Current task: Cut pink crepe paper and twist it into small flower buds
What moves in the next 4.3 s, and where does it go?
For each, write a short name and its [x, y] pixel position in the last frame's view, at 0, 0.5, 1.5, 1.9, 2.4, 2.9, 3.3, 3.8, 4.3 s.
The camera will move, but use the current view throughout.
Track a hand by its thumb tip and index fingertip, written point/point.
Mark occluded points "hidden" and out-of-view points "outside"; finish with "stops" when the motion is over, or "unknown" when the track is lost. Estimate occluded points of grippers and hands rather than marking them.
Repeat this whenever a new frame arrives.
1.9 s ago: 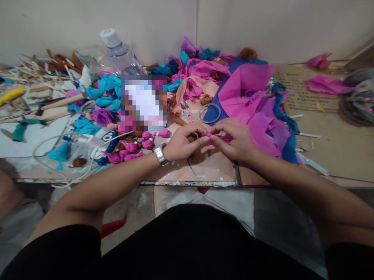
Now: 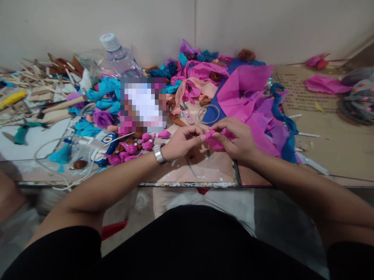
left hand: [210, 137]/[203, 141] [209, 139]/[208, 138] [207, 141]/[210, 141] [207, 141]/[209, 141] [211, 141]/[205, 148] [210, 141]/[210, 139] [207, 135]/[207, 139] [208, 138]/[206, 142] [209, 135]/[202, 139]
right hand: [213, 135]/[210, 133] [207, 140]/[208, 138] [206, 143]/[208, 140] [207, 144]/[205, 138] [208, 145]/[208, 141] [206, 145]/[211, 142] [206, 144]/[208, 139] [206, 144]/[206, 140] [211, 137]/[214, 134]

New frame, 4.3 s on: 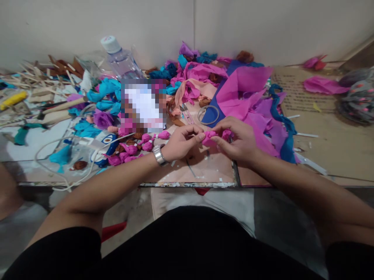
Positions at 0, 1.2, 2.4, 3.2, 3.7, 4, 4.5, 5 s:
small piece of pink crepe paper: [211, 138] [210, 142] [209, 141] [211, 141] [211, 144] [212, 148] [210, 146] [210, 144]
left hand: [208, 135]/[202, 139] [210, 139]/[210, 135] [208, 137]/[206, 135] [209, 140]/[210, 134] [209, 141]/[210, 137] [208, 143]/[212, 140] [208, 139]/[209, 136] [209, 140]/[210, 134]
right hand: [211, 137]/[213, 135] [206, 141]/[209, 139] [207, 139]/[209, 135] [206, 140]/[208, 137] [206, 142]/[210, 140] [205, 147]/[212, 142] [207, 142]/[210, 140] [209, 140]/[209, 139]

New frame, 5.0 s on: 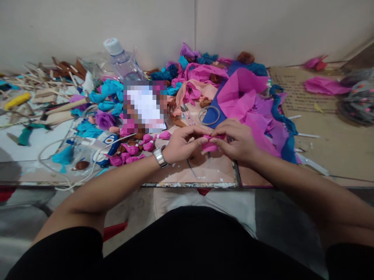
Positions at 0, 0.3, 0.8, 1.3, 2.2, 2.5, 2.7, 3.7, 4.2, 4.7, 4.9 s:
small piece of pink crepe paper: [211, 145] [211, 144] [210, 142] [210, 143] [214, 134] [212, 133] [212, 135] [209, 141] stops
left hand: [209, 140]/[211, 135] [210, 139]/[213, 134] [210, 139]/[208, 128] [208, 137]/[208, 125] [207, 133]/[205, 140] [209, 137]/[203, 139] [210, 140]/[203, 140] [210, 138]/[207, 133] stops
right hand: [210, 140]/[210, 139] [209, 139]/[212, 139] [208, 139]/[208, 134] [209, 139]/[207, 135] [218, 129]/[219, 127] [217, 130]/[220, 128] [218, 132]/[220, 129] [208, 143]/[206, 137] [210, 140]/[208, 136] stops

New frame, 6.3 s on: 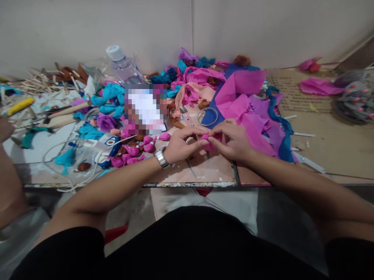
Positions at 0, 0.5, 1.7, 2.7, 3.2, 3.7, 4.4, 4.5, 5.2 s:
left hand: [209, 141]/[208, 136] [208, 138]/[210, 135] [205, 131]/[203, 131] [207, 141]/[205, 129] [205, 137]/[203, 129] [207, 137]/[202, 134] [208, 139]/[202, 136] stops
right hand: [208, 139]/[210, 139] [208, 138]/[210, 139] [211, 137]/[210, 130] [206, 142]/[205, 134] [204, 145]/[202, 134] [206, 142]/[204, 134] [206, 144]/[206, 137] [206, 145]/[208, 138] [204, 149]/[207, 138]

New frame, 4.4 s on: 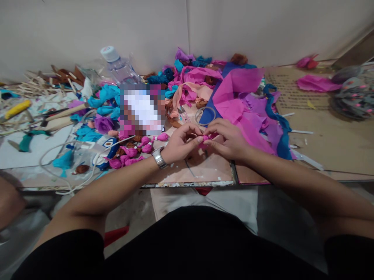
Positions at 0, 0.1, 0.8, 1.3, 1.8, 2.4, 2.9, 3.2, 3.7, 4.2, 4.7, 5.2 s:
left hand: [206, 139]/[200, 136] [205, 139]/[200, 136] [206, 140]/[202, 136] [205, 137]/[204, 135] [205, 139]/[206, 134] [201, 130]/[197, 136] [202, 133]/[198, 138] [201, 132]/[196, 134] [203, 137]/[200, 137] [207, 143]/[204, 132] [203, 136]/[201, 131] [204, 136]/[200, 132]
right hand: [204, 144]/[204, 137] [203, 144]/[205, 137] [202, 149]/[205, 137] [203, 146]/[204, 134] [204, 145]/[199, 136] [208, 140]/[208, 131] [208, 139]/[208, 132] [205, 141]/[207, 134] [205, 140]/[207, 134] [201, 149]/[203, 140] [205, 141]/[202, 135] [204, 140]/[203, 136]

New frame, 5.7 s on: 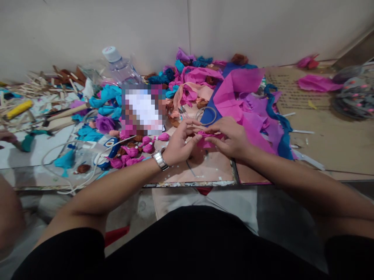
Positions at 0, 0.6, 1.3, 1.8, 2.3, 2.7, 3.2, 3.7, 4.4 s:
small piece of pink crepe paper: [206, 140] [204, 139] [205, 141] [204, 141] [208, 131] [209, 130] [208, 128] [209, 129] [209, 135]
left hand: [203, 136]/[200, 126] [201, 135]/[200, 124] [205, 142]/[209, 128] [205, 144]/[208, 119] [202, 129]/[197, 135] [201, 130]/[197, 134] [204, 134]/[202, 134] [202, 131]/[198, 135] [204, 137]/[201, 127]
right hand: [204, 141]/[203, 133] [205, 137]/[206, 136] [203, 139]/[208, 138] [203, 143]/[198, 137] [211, 131]/[211, 126] [213, 130]/[213, 126] [213, 128]/[215, 124] [213, 129]/[214, 124] [205, 139]/[204, 134]

